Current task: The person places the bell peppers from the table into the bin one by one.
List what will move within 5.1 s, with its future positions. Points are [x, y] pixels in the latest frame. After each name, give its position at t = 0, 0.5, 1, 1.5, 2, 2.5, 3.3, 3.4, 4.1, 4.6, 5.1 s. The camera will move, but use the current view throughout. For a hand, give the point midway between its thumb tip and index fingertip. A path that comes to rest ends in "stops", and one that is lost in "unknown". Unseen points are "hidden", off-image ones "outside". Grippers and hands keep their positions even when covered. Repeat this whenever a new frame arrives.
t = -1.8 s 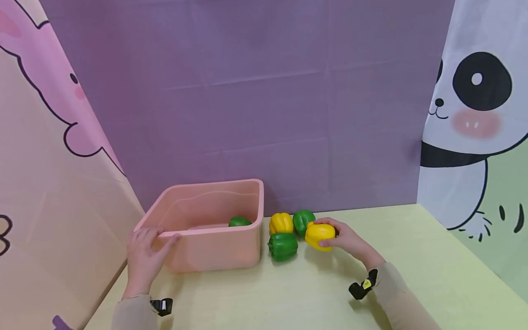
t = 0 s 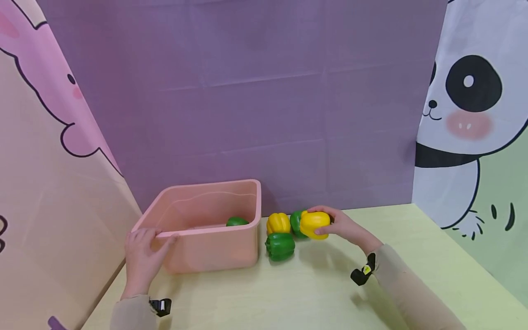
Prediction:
yellow bell pepper: [314, 225] [310, 218] [305, 209] [303, 206] [298, 203] [291, 194] [281, 184] [280, 183] [269, 181] [261, 183] [256, 184]
right hand: [303, 220] [298, 214] [293, 206] [292, 203] [287, 200] [279, 192] [270, 181] [269, 179] [258, 178] [250, 181] [244, 181]

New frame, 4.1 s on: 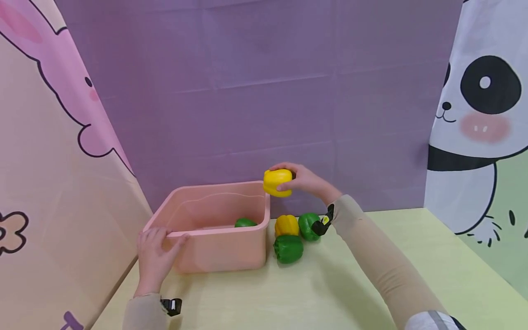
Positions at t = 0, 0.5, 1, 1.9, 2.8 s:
yellow bell pepper: [278, 182] [270, 184] [265, 185] [256, 184] [253, 187]
right hand: [267, 179] [259, 182] [253, 182] [244, 180] [240, 184]

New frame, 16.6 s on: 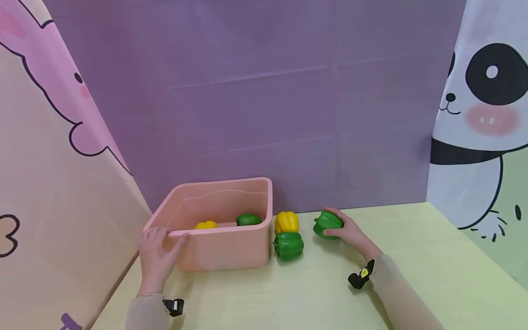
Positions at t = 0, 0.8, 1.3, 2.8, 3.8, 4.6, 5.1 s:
green bell pepper: [328, 225] [330, 228] [333, 224] [334, 218] [324, 204] [313, 190] [310, 182]
right hand: [315, 217] [316, 220] [320, 216] [321, 211] [312, 197] [300, 184] [298, 176]

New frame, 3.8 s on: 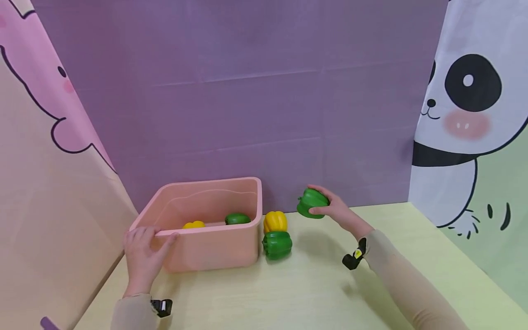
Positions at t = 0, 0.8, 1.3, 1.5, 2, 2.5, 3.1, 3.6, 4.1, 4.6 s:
green bell pepper: [313, 204] [302, 190] [299, 182] [296, 181] [285, 182] [278, 182] [269, 181] [263, 182] [256, 183] [252, 185]
right hand: [300, 197] [290, 184] [287, 176] [284, 175] [273, 176] [266, 175] [257, 175] [251, 176] [245, 177] [240, 180]

